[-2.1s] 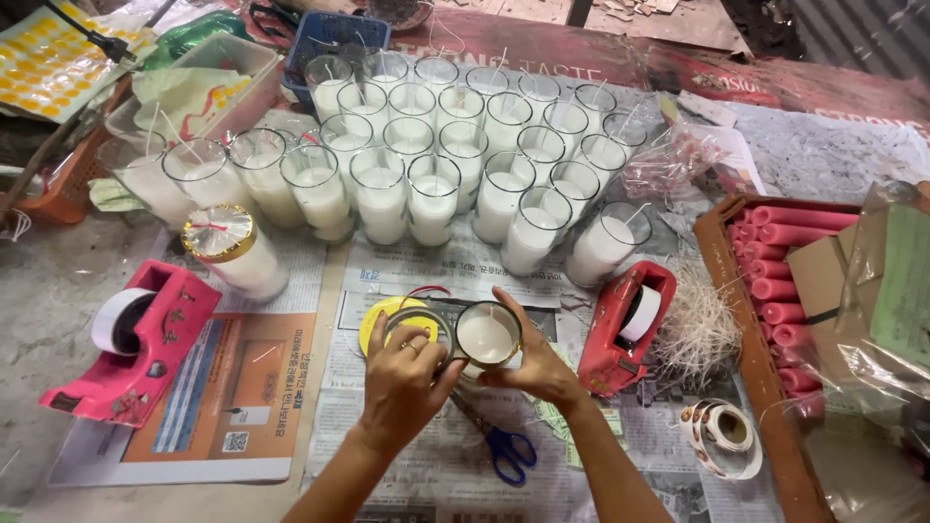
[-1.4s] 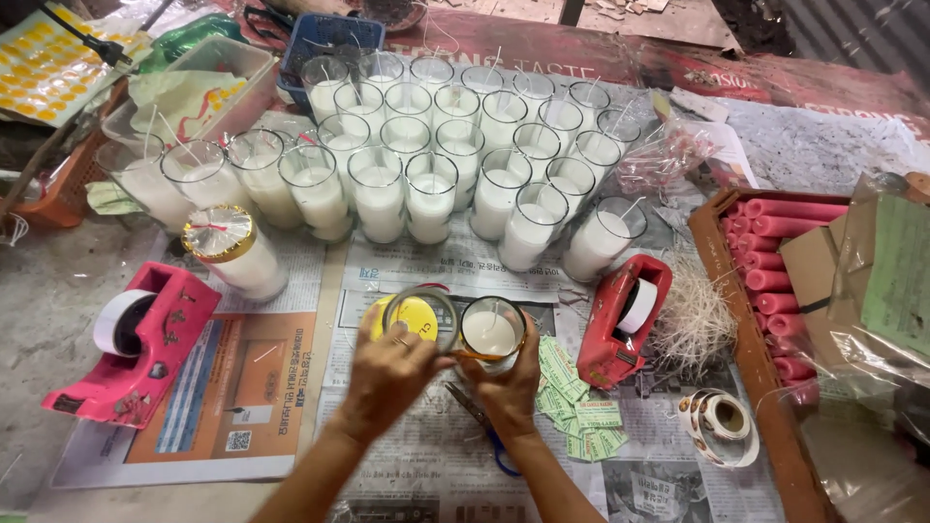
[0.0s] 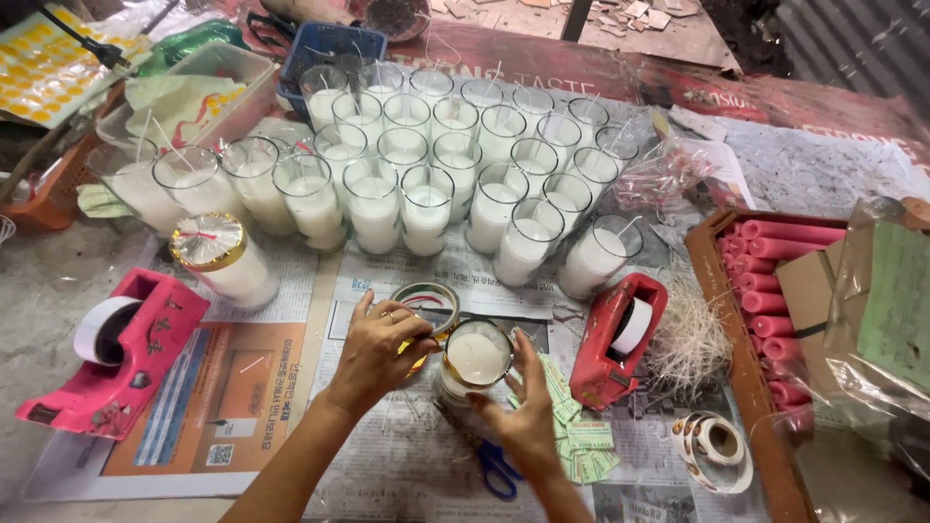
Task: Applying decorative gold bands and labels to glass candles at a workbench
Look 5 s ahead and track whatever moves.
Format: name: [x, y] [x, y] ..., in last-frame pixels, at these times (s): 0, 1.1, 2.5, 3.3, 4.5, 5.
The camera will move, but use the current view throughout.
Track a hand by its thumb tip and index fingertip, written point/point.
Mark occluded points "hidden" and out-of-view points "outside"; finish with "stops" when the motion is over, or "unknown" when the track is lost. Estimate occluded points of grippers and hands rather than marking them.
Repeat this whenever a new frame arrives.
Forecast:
white candle in glass with gold band: [474, 363] [477, 359] [478, 365] [447, 393] stops
roll of gold tape: [426, 311] [379, 297] [404, 343] [407, 348] [402, 345] [405, 340]
blue-handled scissors: [490, 458] [490, 458] [490, 458] [479, 448] [554, 448] [441, 367]
left hand: [441, 350]/[428, 339] [396, 340]/[386, 334] [447, 377]/[429, 379] [445, 375]/[427, 380] [426, 379]/[421, 379] [427, 378]/[424, 372]
right hand: [464, 402]/[517, 333] [447, 379]/[505, 325] [480, 404]/[497, 316] [502, 465]/[494, 440] [581, 466]/[557, 402] [504, 372]/[509, 372]

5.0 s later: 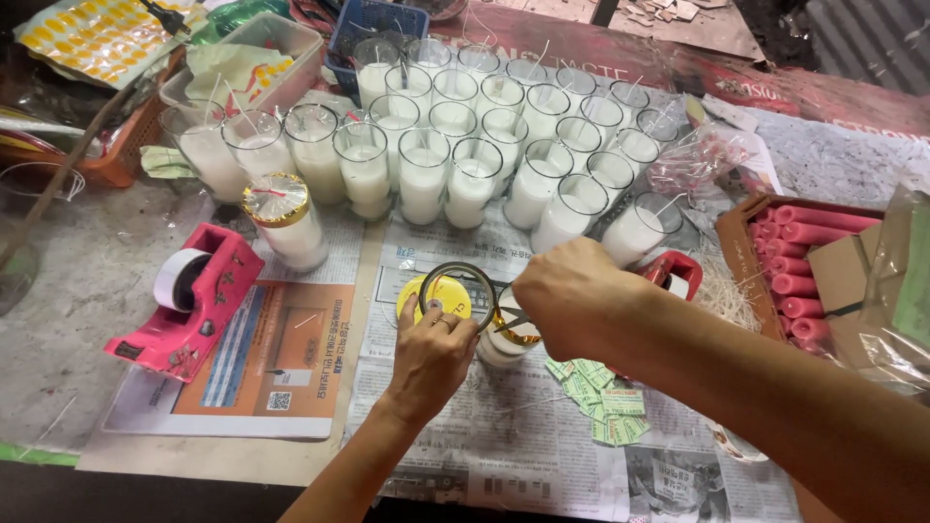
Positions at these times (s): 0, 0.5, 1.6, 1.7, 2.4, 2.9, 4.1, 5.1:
white candle in glass with gold band: [509, 334] [509, 334] [520, 315] [522, 315] [525, 308] stops
roll of gold tape: [458, 296] [454, 294] [350, 329] stops
blue-handled scissors: [511, 309] hidden [489, 396] [494, 389] stops
left hand: [476, 334]/[474, 327] [475, 334]/[473, 330] [505, 357]/[505, 276] [523, 352]/[511, 288] [515, 326]/[506, 275] [468, 322]/[463, 289] [472, 370]/[478, 362] [519, 358]/[518, 356]
right hand: [560, 324]/[564, 324] [507, 315]/[503, 310] [521, 409]/[511, 403] [522, 406]/[512, 396] [596, 429]/[591, 414] [665, 331]/[662, 336] [611, 362]/[593, 370] [585, 368]/[536, 351]

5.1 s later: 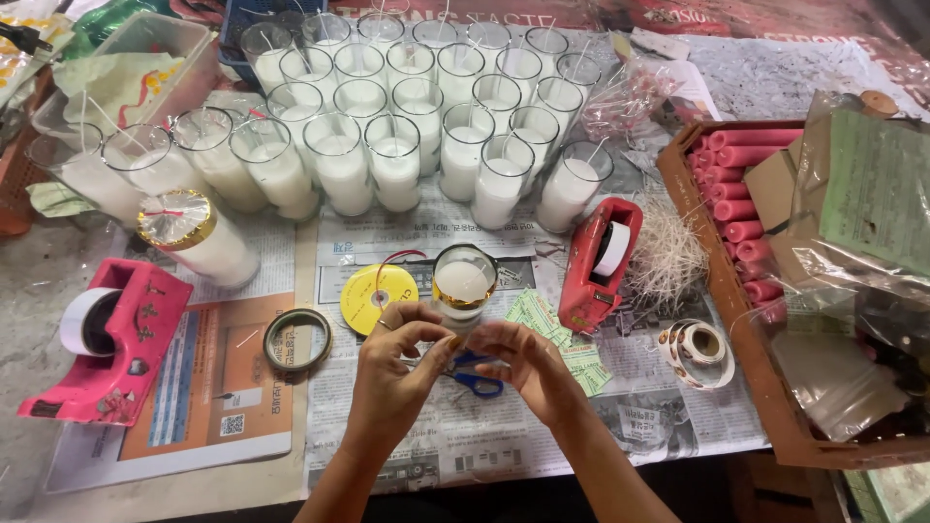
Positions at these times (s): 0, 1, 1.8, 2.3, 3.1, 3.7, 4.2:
left hand: [454, 343]/[454, 341] [433, 301]/[429, 300] [428, 279]/[425, 274] [446, 304]/[448, 291] [455, 301]/[446, 300] [461, 320]/[435, 260] [487, 321]/[427, 252]
right hand: [526, 339]/[482, 329] [489, 310]/[493, 311] [502, 292]/[501, 288] [476, 314]/[472, 302] [481, 306]/[487, 307] [623, 313]/[626, 293] [647, 341]/[652, 325]

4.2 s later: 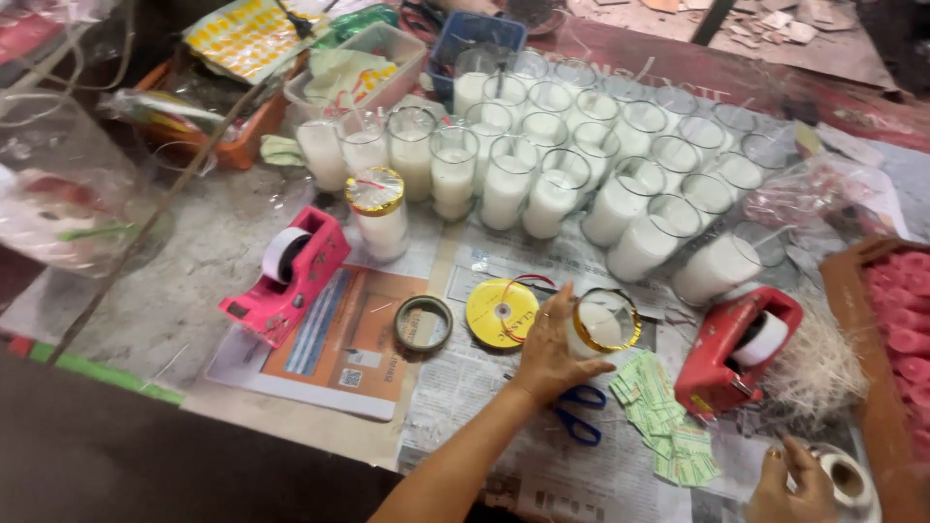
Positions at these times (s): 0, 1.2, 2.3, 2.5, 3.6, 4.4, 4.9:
left hand: [613, 365]/[574, 282] [608, 358]/[574, 299] [560, 360]/[519, 294] [561, 361]/[523, 295] [640, 439]/[629, 375] [608, 385]/[597, 365] [605, 379]/[602, 376]
right hand: [776, 449]/[787, 434] [807, 410]/[813, 403] [733, 417]/[728, 412] [703, 415]/[704, 414] [673, 369]/[662, 373] [636, 393]/[625, 397] [695, 389]/[615, 364]

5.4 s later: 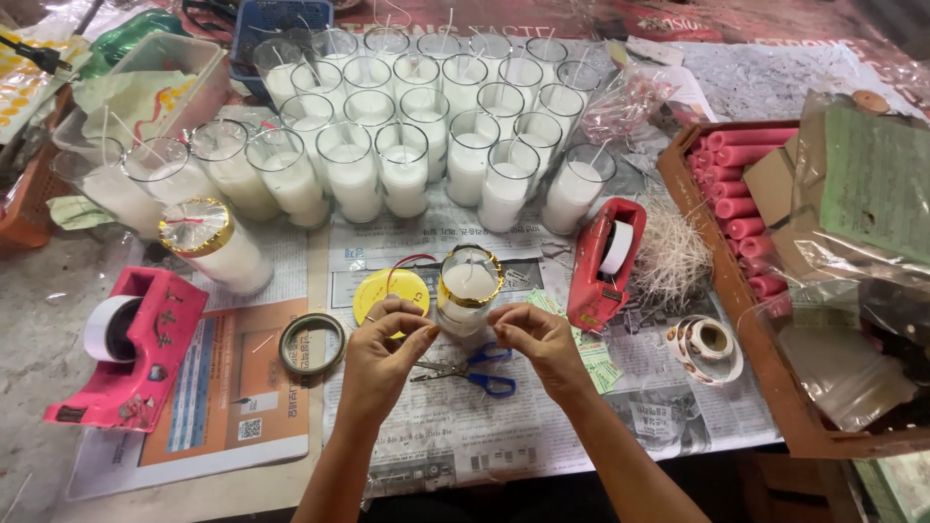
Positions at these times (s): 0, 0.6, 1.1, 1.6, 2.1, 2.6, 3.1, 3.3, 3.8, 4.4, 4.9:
left hand: [438, 332]/[436, 331] [427, 298]/[423, 298] [425, 291]/[419, 289] [420, 281]/[417, 281] [436, 272]/[434, 266] [447, 289]/[444, 284] [431, 279]/[433, 277] [436, 308]/[434, 293] [446, 314]/[437, 285] [471, 304]/[473, 292] [472, 303]/[462, 304]
right hand: [499, 328]/[500, 326] [497, 311]/[498, 310] [492, 313]/[495, 313] [486, 313]/[489, 314] [489, 302]/[493, 302] [504, 288]/[507, 286] [513, 281]/[509, 276] [523, 308]/[515, 290] [511, 306]/[512, 277] [495, 294]/[486, 289] [484, 309]/[485, 301]

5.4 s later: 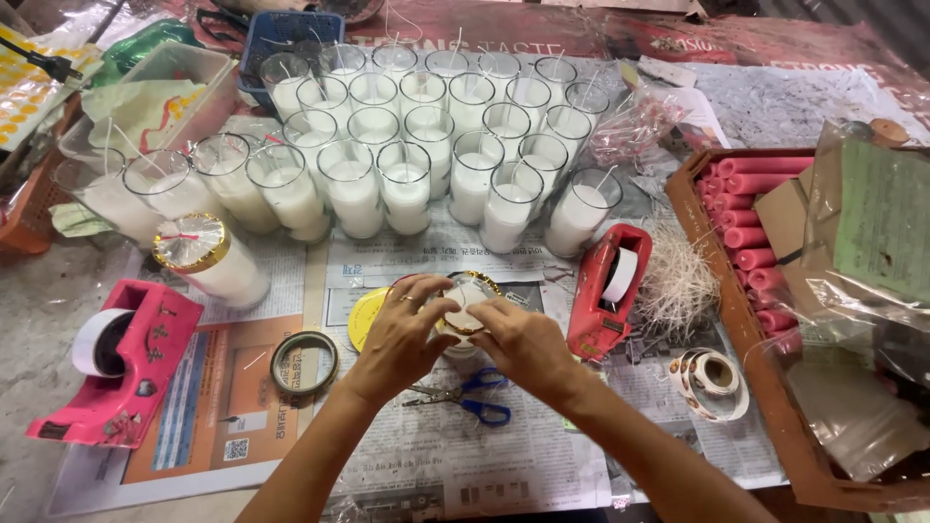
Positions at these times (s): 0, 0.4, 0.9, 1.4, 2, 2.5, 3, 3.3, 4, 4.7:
left hand: [457, 335]/[457, 308] [467, 355]/[456, 266] [480, 350]/[437, 268] [469, 306]/[462, 294] [426, 297]/[420, 279] [342, 341]/[343, 328] [372, 349]/[375, 339] [376, 355]/[383, 344] [471, 364]/[468, 365] [435, 340]/[431, 340]
right hand: [468, 336]/[468, 320] [468, 329]/[468, 327] [564, 370]/[561, 347] [620, 395]/[616, 374] [620, 310]/[620, 311] [623, 324]/[622, 320] [570, 340]/[569, 340] [524, 343]/[514, 349] [529, 330]/[513, 334] [496, 329]/[499, 329]

